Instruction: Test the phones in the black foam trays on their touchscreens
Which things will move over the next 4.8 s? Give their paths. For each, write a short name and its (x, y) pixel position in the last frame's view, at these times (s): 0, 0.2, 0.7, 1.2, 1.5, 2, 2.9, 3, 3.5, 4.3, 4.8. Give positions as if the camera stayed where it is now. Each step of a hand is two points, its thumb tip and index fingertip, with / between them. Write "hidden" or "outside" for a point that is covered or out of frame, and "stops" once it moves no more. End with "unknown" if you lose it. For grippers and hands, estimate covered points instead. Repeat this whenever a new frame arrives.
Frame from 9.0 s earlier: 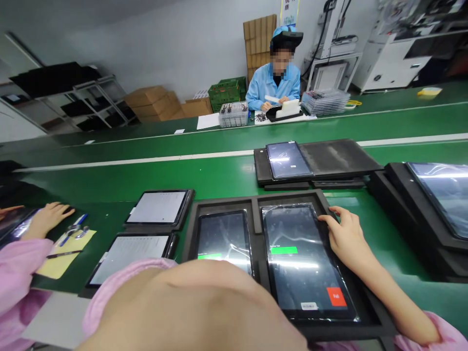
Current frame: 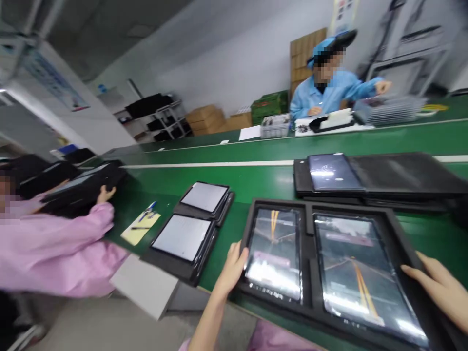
black foam tray with two tablets: (311, 265) (308, 276) (314, 268) stops
left hand: (245, 248)/(248, 242) (237, 264)/(235, 250) (260, 245)/(267, 235) (224, 296)/(250, 308) (261, 218)/(270, 223) (303, 224)/(292, 220) (283, 218)/(291, 216) (286, 227)/(288, 215) (264, 267)/(282, 219) (268, 262)/(281, 218) (270, 258)/(281, 218)
right hand: (406, 264)/(396, 255) (408, 279)/(405, 268) (385, 304)/(367, 290) (373, 233)/(359, 221) (373, 220)/(367, 234) (370, 224)/(362, 232) (350, 298)/(338, 285) (369, 291)/(364, 291) (381, 285)/(357, 284) (385, 282)/(357, 279) (380, 278)/(357, 275)

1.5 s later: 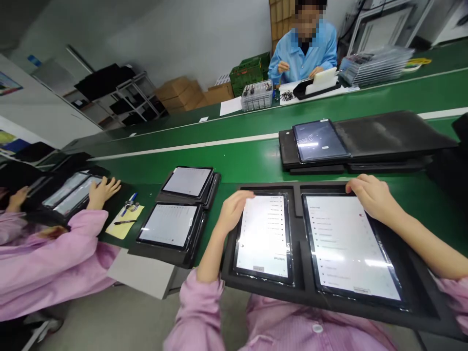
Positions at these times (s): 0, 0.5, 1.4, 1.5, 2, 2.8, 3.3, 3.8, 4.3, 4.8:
left hand: (246, 197)/(255, 200) (288, 196)/(277, 194) (268, 193)/(276, 190) (271, 201)/(274, 190) (253, 241)/(267, 194) (256, 237)/(267, 193) (258, 233)/(266, 194) (264, 195)/(267, 192) (276, 192)/(277, 192) (276, 201)/(277, 192)
right hand: (353, 184)/(346, 197) (350, 188)/(342, 196) (332, 257)/(321, 246) (348, 249)/(343, 248) (359, 242)/(338, 243) (363, 239)/(337, 239) (358, 236)/(337, 236) (340, 237)/(324, 239) (347, 195)/(333, 190) (347, 199)/(335, 202)

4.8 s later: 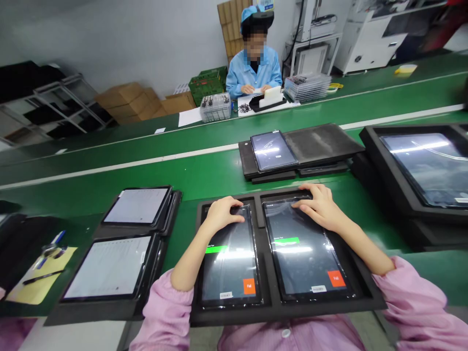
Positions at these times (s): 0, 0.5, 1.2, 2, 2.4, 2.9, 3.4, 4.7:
left hand: (242, 216)/(243, 206) (239, 207)/(240, 202) (238, 200)/(229, 208) (238, 210)/(232, 203) (232, 201)/(234, 206) (253, 223)/(247, 207) (253, 218)/(247, 207) (205, 227)/(215, 212)
right hand: (301, 206)/(293, 209) (306, 194)/(297, 204) (293, 187)/(307, 197) (291, 202)/(300, 192) (307, 192)/(300, 192) (334, 222)/(319, 219) (335, 222)/(320, 215) (328, 227)/(309, 227)

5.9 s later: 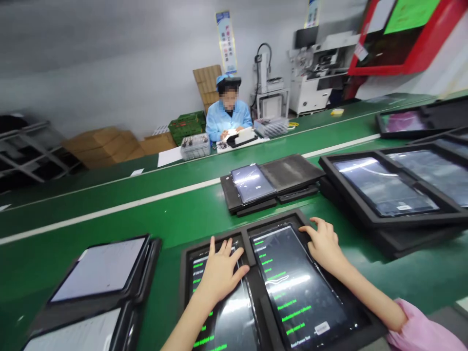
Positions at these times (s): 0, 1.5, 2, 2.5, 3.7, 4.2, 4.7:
black foam tray with two tablets: (256, 292) (260, 246) (286, 225) (325, 192) stops
black foam tray with two tablets: hidden (349, 308) (349, 308) (349, 308) (266, 311) (259, 297) (260, 296)
right hand: (315, 242)/(300, 232) (308, 310)/(284, 280) unknown

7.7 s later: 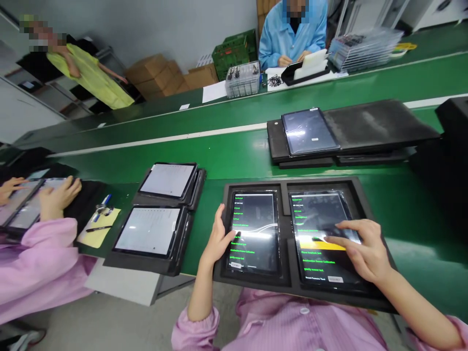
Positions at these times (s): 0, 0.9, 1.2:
left hand: (235, 229)/(224, 206) (234, 234)/(241, 220) (261, 206)/(269, 196)
right hand: (344, 246)/(323, 240) (324, 244)/(310, 237) (333, 208)/(319, 203)

